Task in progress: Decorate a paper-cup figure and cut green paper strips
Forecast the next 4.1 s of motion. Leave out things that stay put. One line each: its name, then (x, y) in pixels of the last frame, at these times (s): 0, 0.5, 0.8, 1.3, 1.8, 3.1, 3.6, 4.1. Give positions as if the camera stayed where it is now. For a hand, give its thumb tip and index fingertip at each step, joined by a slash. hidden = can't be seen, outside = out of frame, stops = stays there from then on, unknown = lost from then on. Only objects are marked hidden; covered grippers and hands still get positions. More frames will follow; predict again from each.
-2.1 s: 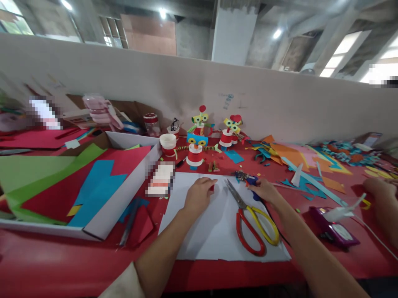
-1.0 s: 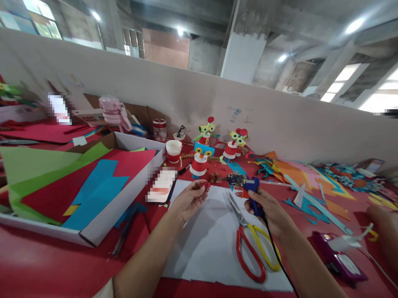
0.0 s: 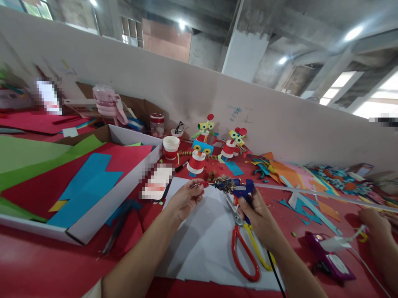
blue hot glue gun: (241, 190) (242, 189) (241, 189) (242, 187) (249, 184) (242, 183) stops
small red paper cutout: (205, 184) (205, 184) (204, 183) (205, 183) (192, 176) (216, 196) (208, 137) (201, 136)
left hand: (206, 187)/(200, 182) (206, 187)/(201, 182) (205, 186)/(200, 181) (205, 186)/(200, 181) (196, 178)/(192, 173) (218, 201)/(212, 183) (199, 155)/(200, 137) (198, 149)/(197, 136)
right hand: (238, 196)/(239, 194) (239, 196)/(240, 198) (238, 196)/(238, 195) (239, 194)/(240, 195) (245, 186)/(247, 193) (218, 196)/(214, 195) (217, 137)/(215, 133) (206, 137)/(205, 135)

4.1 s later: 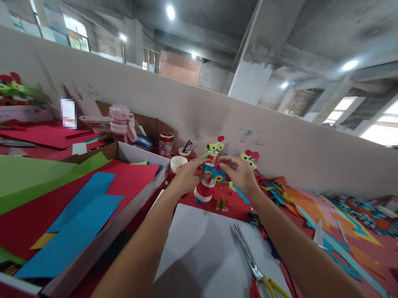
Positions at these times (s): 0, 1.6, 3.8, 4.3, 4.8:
left hand: (209, 176)/(208, 162) (207, 177)/(209, 164) (198, 173)/(200, 176) unknown
right hand: (219, 164)/(217, 161) (233, 167)/(229, 159) (213, 178)/(212, 170) stops

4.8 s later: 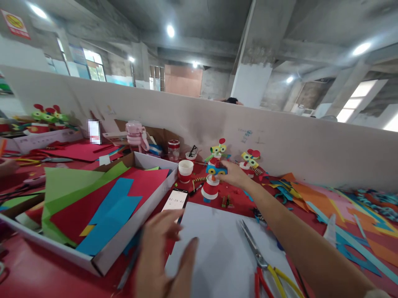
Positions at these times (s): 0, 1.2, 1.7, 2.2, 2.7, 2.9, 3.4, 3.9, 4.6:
red and yellow scissors: (264, 265) (264, 265) (264, 265) (264, 265) (264, 265) (264, 270) (267, 267) (269, 278) outside
red paper rectangle: hidden (142, 269) (142, 269) (154, 269) (212, 294) (211, 258) (219, 230) (214, 231) (218, 232)
right hand: (215, 177)/(213, 168) outside unknown

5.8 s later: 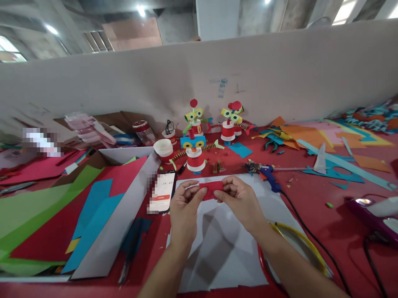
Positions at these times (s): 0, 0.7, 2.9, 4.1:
red and yellow scissors: (275, 237) (275, 237) (240, 256) (249, 285)
red paper rectangle: (211, 190) (210, 193) (202, 190) (204, 234)
left hand: (206, 187)/(197, 182) (212, 197)/(204, 189) (203, 190)/(200, 190) (206, 233)/(204, 239)
right hand: (214, 190)/(220, 187) (215, 192)/(218, 190) outside/(234, 249) outside/(233, 280)

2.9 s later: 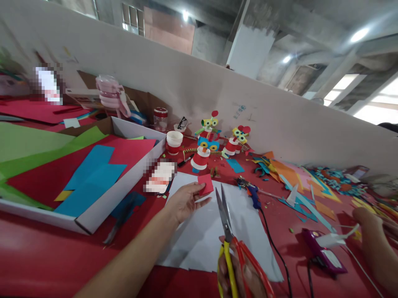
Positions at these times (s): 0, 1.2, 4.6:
red and yellow scissors: (229, 240) (232, 263) (230, 272)
red paper rectangle: (205, 185) (210, 214) (207, 216)
left hand: (205, 185)/(203, 184) (213, 213)/(208, 218) (211, 221)/(204, 216)
right hand: (230, 285)/(222, 237) (236, 283)/(215, 261) outside/(216, 273)

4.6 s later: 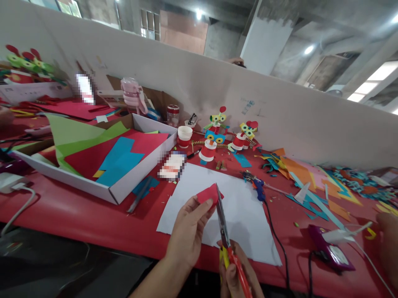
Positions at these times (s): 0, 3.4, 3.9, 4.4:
red and yellow scissors: (226, 242) hidden (223, 252) (222, 248)
red paper rectangle: (208, 195) (201, 196) (203, 202) (203, 201)
left hand: (212, 199)/(206, 195) (202, 196)/(198, 199) (208, 202)/(202, 207) (208, 203)/(201, 209)

